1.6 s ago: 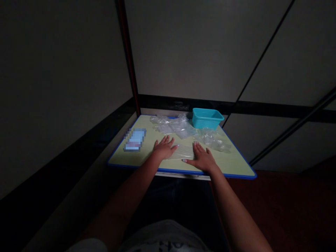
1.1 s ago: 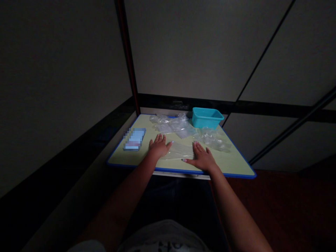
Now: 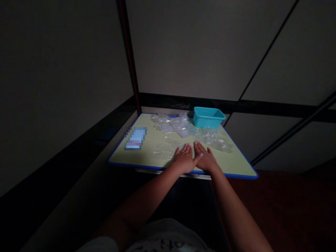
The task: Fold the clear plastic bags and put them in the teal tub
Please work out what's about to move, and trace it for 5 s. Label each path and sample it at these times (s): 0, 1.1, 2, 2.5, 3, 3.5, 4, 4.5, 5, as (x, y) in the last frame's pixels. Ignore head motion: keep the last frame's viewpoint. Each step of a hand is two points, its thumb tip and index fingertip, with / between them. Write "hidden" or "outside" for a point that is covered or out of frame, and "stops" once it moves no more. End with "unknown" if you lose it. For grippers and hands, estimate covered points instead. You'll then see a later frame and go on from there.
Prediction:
clear plastic bag: (173, 150) (180, 151) (177, 150) (177, 151) (178, 150) (187, 152) (175, 150) (173, 150) (172, 150)
left hand: (201, 154)/(192, 147) (183, 157)/(179, 147) (167, 159)/(163, 147) (166, 159)/(162, 146) (172, 160)/(170, 146) (189, 155)/(189, 146) (194, 162)/(195, 153) (193, 161)/(192, 152) (198, 171)/(193, 151)
right hand: (193, 156)/(194, 143) (187, 158)/(194, 142) unknown

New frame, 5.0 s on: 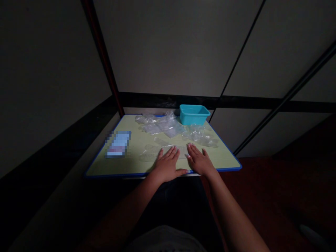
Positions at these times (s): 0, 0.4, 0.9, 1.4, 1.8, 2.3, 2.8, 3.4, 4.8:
clear plastic bag: (160, 152) (163, 151) (164, 152) (164, 152) (161, 152) (176, 153) (173, 154) (169, 154) (163, 151)
left hand: (188, 171)/(181, 151) (198, 162)/(193, 147) (200, 158)/(192, 146) (197, 156)/(189, 146) (190, 156)/(184, 146) (179, 153)/(175, 144) (171, 152)/(169, 144) (162, 148)/(160, 140) (185, 160)/(180, 149)

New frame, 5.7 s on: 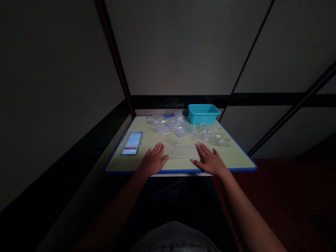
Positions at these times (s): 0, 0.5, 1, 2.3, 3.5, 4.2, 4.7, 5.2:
left hand: (167, 156)/(165, 146) (164, 155)/(157, 145) (176, 160)/(176, 149) (176, 160)/(177, 151) stops
right hand: (192, 160)/(197, 144) (192, 160)/(197, 144) (193, 159)/(197, 142) (172, 143)/(173, 142) (177, 144)/(177, 144) (178, 146)/(177, 144) (182, 146)/(180, 144) (178, 144)/(178, 145)

